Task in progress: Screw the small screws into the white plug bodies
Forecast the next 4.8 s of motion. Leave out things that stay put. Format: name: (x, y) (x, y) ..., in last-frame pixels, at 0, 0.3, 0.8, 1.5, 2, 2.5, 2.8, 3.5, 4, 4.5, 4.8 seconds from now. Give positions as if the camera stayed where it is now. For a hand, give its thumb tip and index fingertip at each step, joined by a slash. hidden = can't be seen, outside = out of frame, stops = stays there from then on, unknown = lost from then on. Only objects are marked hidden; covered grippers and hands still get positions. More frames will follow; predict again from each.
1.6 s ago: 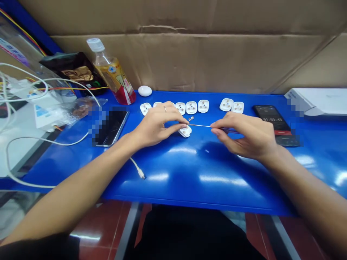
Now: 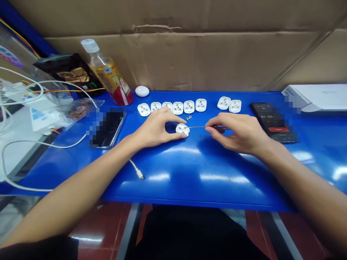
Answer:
screwdriver with red and purple handle: (207, 127) (206, 126) (208, 126) (208, 122) (209, 124) (207, 125) (204, 125) (204, 120) (204, 119) (206, 120) (207, 120)
right hand: (209, 129)/(206, 130) (213, 132)/(203, 131) (209, 130)/(208, 124) (209, 124)/(211, 120) (211, 125)/(212, 124) (209, 126)/(208, 128) (205, 124)/(206, 122) (207, 121)/(207, 120) (206, 119)/(207, 117) (207, 117)/(211, 116) (207, 117)/(210, 117)

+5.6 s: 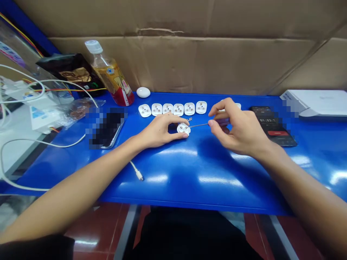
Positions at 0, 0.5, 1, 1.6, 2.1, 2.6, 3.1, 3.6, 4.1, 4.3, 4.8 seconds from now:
screwdriver with red and purple handle: (209, 124) (210, 123) (209, 122) (209, 122) (209, 124) (208, 125) (205, 122) (206, 118) stops
left hand: (189, 137)/(191, 126) (189, 137)/(192, 125) (189, 137)/(191, 126) (189, 142)/(192, 125) (189, 140)/(191, 126) (189, 140)/(191, 127) (189, 138)/(190, 127) (186, 135)/(186, 124) (184, 134)/(183, 125) (186, 133)/(185, 121) (185, 121)/(185, 119)
right hand: (210, 124)/(210, 117) (210, 119)/(211, 116) (208, 122)/(210, 115) (209, 122)/(210, 114) (209, 124)/(209, 119) (209, 123)/(211, 124) (203, 121)/(209, 123) (204, 117)/(210, 120) (205, 118)/(209, 119) (208, 117)/(212, 119) (209, 119)/(211, 121)

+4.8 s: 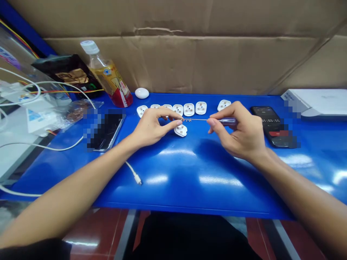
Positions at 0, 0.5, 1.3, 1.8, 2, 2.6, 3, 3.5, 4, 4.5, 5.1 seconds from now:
screwdriver with red and purple handle: (208, 120) (208, 121) (207, 121) (205, 130) stops
left hand: (185, 123)/(184, 121) (185, 123)/(185, 122) (185, 127)/(185, 115) (185, 138)/(185, 125) (184, 138)/(185, 125) (185, 138)/(186, 127) (186, 140)/(187, 127) (187, 142)/(189, 130) stops
right hand: (209, 121)/(211, 123) (209, 123)/(212, 125) (209, 122)/(211, 123) (206, 134)/(207, 133) (205, 133)/(207, 134) (207, 130)/(206, 125) (206, 128)/(207, 124) (206, 128)/(209, 127) (208, 127)/(209, 124) (206, 129)/(207, 129) (207, 127)/(208, 125)

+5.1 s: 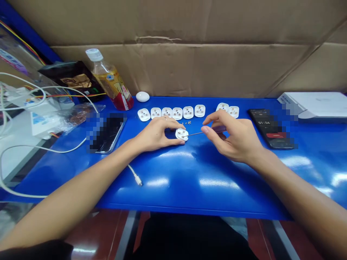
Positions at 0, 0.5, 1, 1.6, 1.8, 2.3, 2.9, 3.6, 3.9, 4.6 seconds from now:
screwdriver with red and purple handle: (206, 131) (206, 133) (205, 134) (204, 132) (205, 130) (207, 117) (218, 119) (229, 114) (231, 119) (210, 121)
white plug body: (182, 134) (182, 134) (182, 135) (182, 135) (181, 136) (185, 134) (212, 116) (212, 110) stops
white plug body: (223, 108) (223, 108) (223, 108) (223, 108) (223, 108) (223, 108) (223, 108) (223, 109) (224, 113) (196, 156)
left hand: (186, 143)/(188, 131) (186, 143)/(188, 132) (187, 143)/(187, 132) (188, 145)/(188, 133) (188, 144)/(188, 133) (183, 137)/(178, 133) (185, 134)/(184, 132) (183, 133)/(183, 131) (183, 133)/(183, 132) (177, 123)/(182, 121)
right hand: (205, 129)/(206, 127) (205, 130)/(207, 129) (205, 131)/(207, 128) (202, 132)/(203, 131) (201, 127)/(205, 129) (209, 126)/(198, 118) (212, 122)/(211, 111) (218, 113)/(225, 100) (222, 118)/(227, 110) (213, 126)/(206, 123)

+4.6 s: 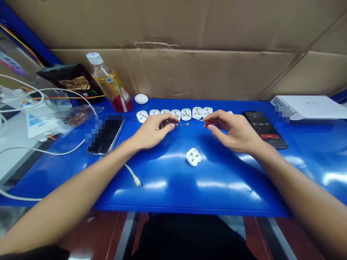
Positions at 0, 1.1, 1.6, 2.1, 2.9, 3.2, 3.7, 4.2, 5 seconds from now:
screwdriver with red and purple handle: (206, 123) (199, 121) (203, 119) (202, 123) (203, 125) (203, 127) (205, 135) stops
white plug body: (194, 157) (183, 143) (182, 138) stops
left hand: (175, 125)/(180, 123) (181, 149)/(185, 140) (179, 129)/(178, 123) (181, 124)/(181, 122) (181, 127)/(182, 126) (183, 129)/(183, 128) (183, 146)/(186, 132) stops
right hand: (209, 128)/(203, 125) (200, 122)/(196, 125) (205, 119)/(200, 121) (203, 122)/(198, 126) (206, 127)/(200, 129) (205, 127)/(202, 128) (206, 134)/(204, 137) (206, 137)/(201, 140) (204, 133)/(203, 126)

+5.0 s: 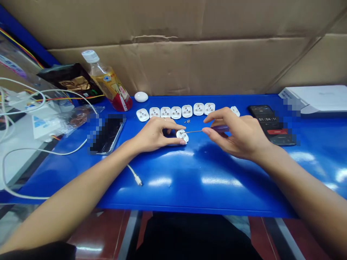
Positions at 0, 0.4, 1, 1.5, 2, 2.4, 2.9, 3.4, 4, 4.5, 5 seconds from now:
right hand: (206, 130)/(205, 123) (205, 129)/(208, 127) (206, 130)/(207, 124) (208, 128)/(209, 124) (209, 127)/(210, 122) (210, 131)/(209, 121) (209, 133)/(207, 124) (208, 132)/(207, 123) (210, 135)/(207, 124) (205, 129)/(206, 124) (204, 127)/(208, 127)

